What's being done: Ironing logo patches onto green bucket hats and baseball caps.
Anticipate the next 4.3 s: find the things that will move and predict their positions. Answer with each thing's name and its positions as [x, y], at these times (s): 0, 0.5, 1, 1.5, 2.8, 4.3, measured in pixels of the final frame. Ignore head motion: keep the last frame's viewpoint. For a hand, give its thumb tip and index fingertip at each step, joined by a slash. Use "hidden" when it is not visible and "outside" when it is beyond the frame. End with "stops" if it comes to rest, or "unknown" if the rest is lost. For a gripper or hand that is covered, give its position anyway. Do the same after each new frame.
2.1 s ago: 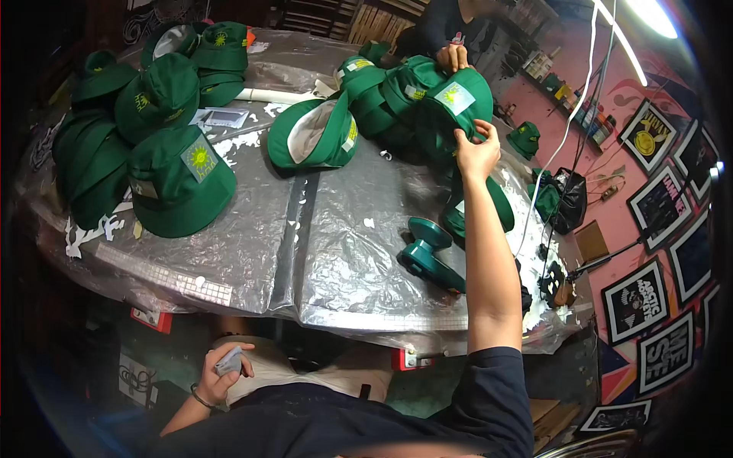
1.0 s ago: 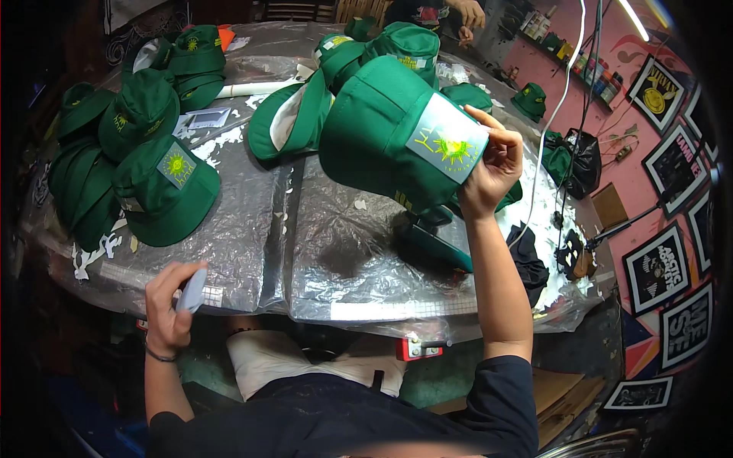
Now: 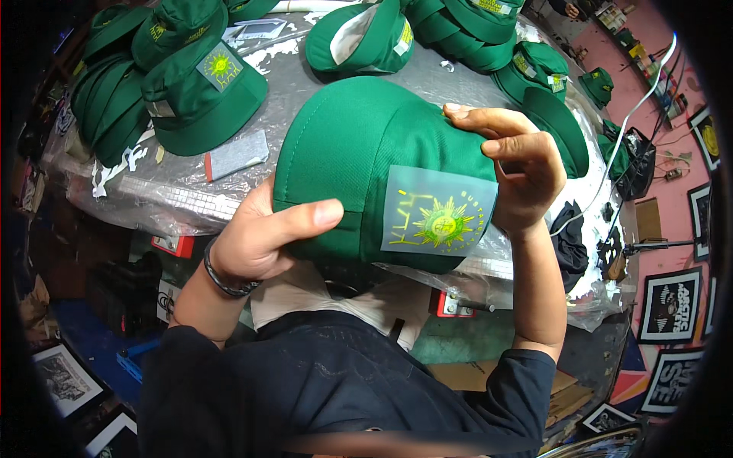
green bucket hat with sun logo: [387, 174] [372, 162] [399, 177] [398, 171] [385, 161] [396, 140]
left hand: [320, 211]/[349, 162] [351, 249]/[372, 187] [373, 249]/[396, 196] [381, 220]/[396, 179] [374, 269]/[396, 237] [385, 188]/[397, 143]
right hand: [469, 148]/[485, 141] [466, 241]/[494, 205] [428, 251]/[439, 209] [428, 246]/[432, 203] [427, 215]/[421, 189] [431, 216]/[425, 170]

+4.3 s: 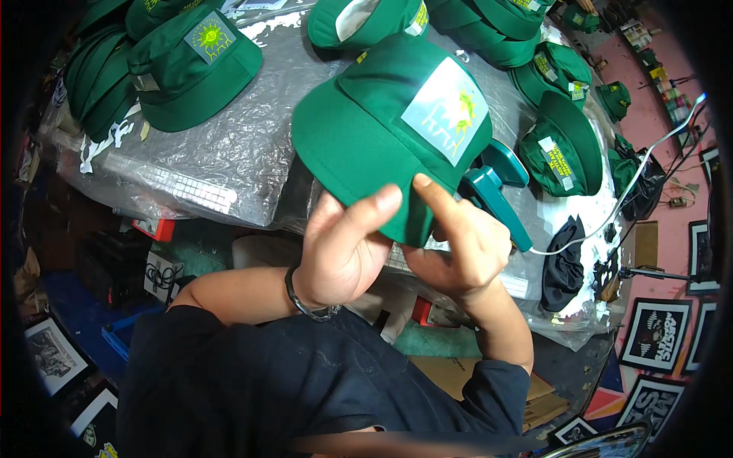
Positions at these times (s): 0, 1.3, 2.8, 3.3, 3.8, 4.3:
green bucket hat with sun logo: [395, 135] [407, 170] [386, 167] [386, 168] [380, 168] [351, 137]
left hand: [375, 193]/[395, 139] [343, 197]/[381, 164] [370, 199]/[376, 154] [379, 205]/[380, 158] [382, 201]/[379, 157] [341, 170]/[338, 122]
right hand: [426, 224]/[425, 174] [413, 248]/[503, 175] [412, 241]/[457, 203] [407, 239]/[416, 213] [445, 260]/[476, 212] [488, 207]/[513, 195]

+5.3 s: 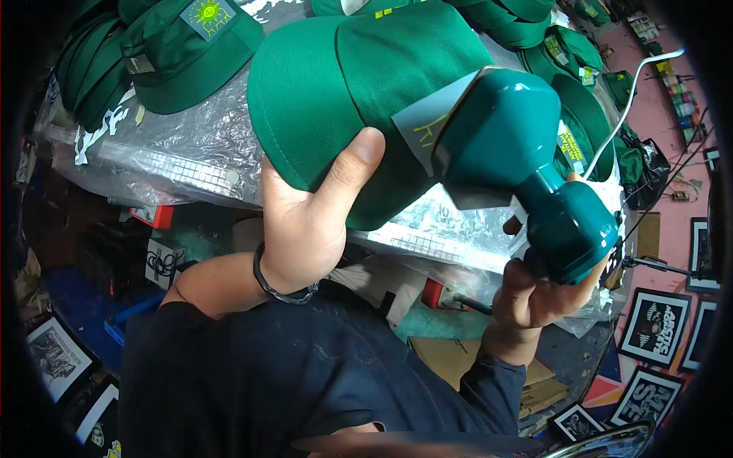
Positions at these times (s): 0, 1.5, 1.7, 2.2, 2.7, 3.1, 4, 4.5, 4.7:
green bucket hat with sun logo: [366, 109] [370, 115] [365, 100] [369, 103] [371, 102] [371, 101] [377, 101] stops
teal mini iron: [523, 172] [499, 176] [499, 172] [490, 175] [490, 174] [490, 171] stops
left hand: [370, 133]/[376, 105] [379, 165]/[386, 124] [394, 178]/[399, 132] [423, 200]/[416, 148] [421, 196]/[416, 145] [421, 189]/[416, 138] [419, 193]/[415, 131] stops
right hand: [504, 264]/[579, 196] [455, 255]/[544, 200] [463, 242]/[540, 190] [457, 240]/[536, 192] [457, 238]/[532, 192] [455, 237]/[532, 189] [455, 231]/[528, 186] stops

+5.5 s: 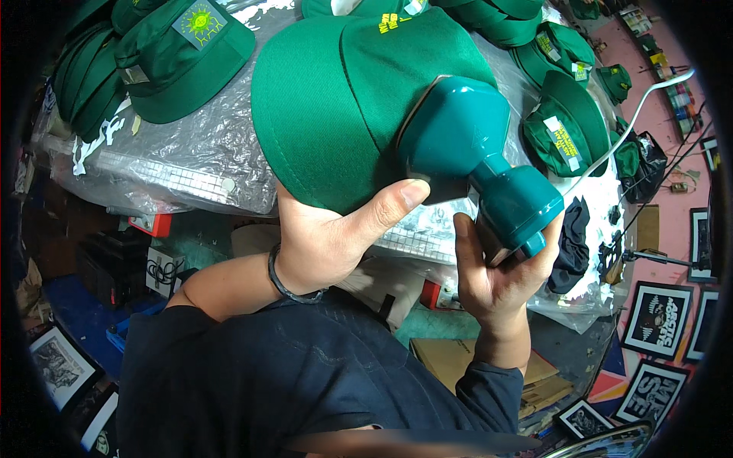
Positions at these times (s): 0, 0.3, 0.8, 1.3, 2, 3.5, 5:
green bucket hat with sun logo: [366, 105] [370, 110] [374, 111] [381, 112] [378, 118] [373, 127] [372, 123]
teal mini iron: [479, 163] [472, 155] [471, 156] [531, 166] [486, 161] [507, 170] [487, 158]
left hand: [410, 195]/[401, 122] [359, 159]/[368, 104] [355, 151]/[360, 99] [365, 141]/[368, 92] [364, 153]/[370, 104] [395, 189]/[410, 167] [384, 185]/[396, 153]
right hand: [450, 227]/[516, 175] [450, 222]/[512, 170] [449, 223]/[509, 168] [488, 233]/[546, 184] [458, 231]/[524, 176] [476, 245]/[547, 180] [461, 223]/[539, 164]

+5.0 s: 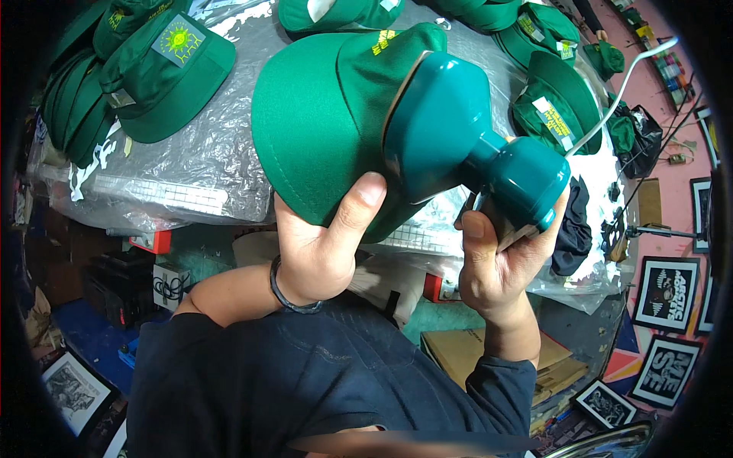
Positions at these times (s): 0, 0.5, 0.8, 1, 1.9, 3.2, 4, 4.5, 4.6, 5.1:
green bucket hat with sun logo: [349, 124] [353, 130] [357, 151] [349, 146] [339, 152] [345, 153] [325, 149] [325, 153] [332, 152] [287, 131]
teal mini iron: [472, 147] [587, 178] [575, 172] [576, 172] [540, 179] [533, 168] [492, 175] [486, 174] [487, 173] [523, 126]
left hand: [368, 184]/[377, 150] [268, 161]/[322, 114] [239, 169]/[315, 119] [225, 172]/[307, 119] [244, 190]/[321, 130] [276, 209]/[332, 150] [289, 256]/[346, 184] [284, 253]/[348, 186] [287, 250]/[349, 182] [209, 198]/[263, 123]
right hand: [451, 215]/[527, 148] [618, 241]/[578, 183] [593, 230]/[575, 172] [606, 232]/[570, 183] [527, 240]/[558, 173] [527, 221]/[560, 162] [488, 231]/[544, 167] [481, 234]/[532, 165] [483, 229]/[531, 162] [523, 170]/[549, 131]

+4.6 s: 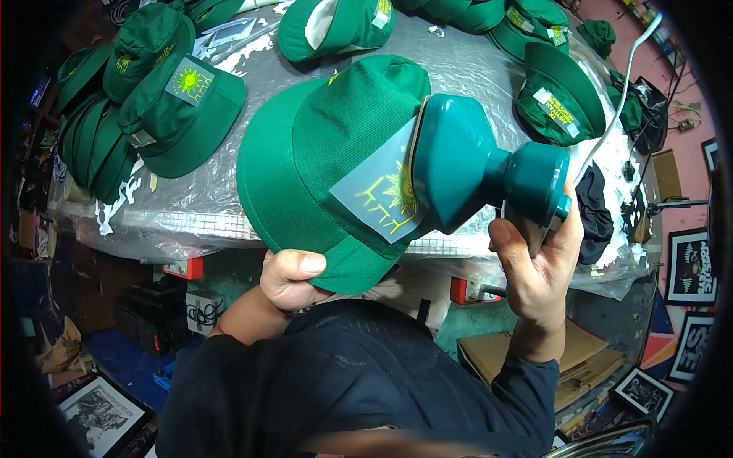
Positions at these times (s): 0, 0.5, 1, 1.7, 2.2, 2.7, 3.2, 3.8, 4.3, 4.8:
green bucket hat with sun logo: [340, 172] [296, 158] [316, 152] [373, 118] outside outside hidden hidden hidden hidden
grey felt squeegee with orange edge: hidden hidden hidden hidden [359, 204] [310, 180] [326, 187] [360, 157] [327, 35] outside
teal mini iron: [488, 172] [520, 119] [483, 139] [489, 143] [493, 146] [493, 146] [493, 146] [489, 144] [481, 142] [502, 146]
green bucket hat with white lining: [336, 26] [336, 26] [336, 26] [336, 26] [336, 26] [336, 26] [336, 26] [336, 26] [336, 26] [328, 4]
left hand: [307, 265]/[361, 198] [233, 224]/[274, 154] [284, 188]/[318, 158] [425, 237]/[443, 184] [349, 235]/[352, 163] [318, 209]/[302, 138] [327, 210]/[324, 165] [348, 173]/[354, 150] [325, 45]/[319, 25] outside
right hand: [490, 226]/[529, 154] [527, 163]/[545, 119] [492, 176]/[492, 139] [539, 158]/[512, 135] unknown

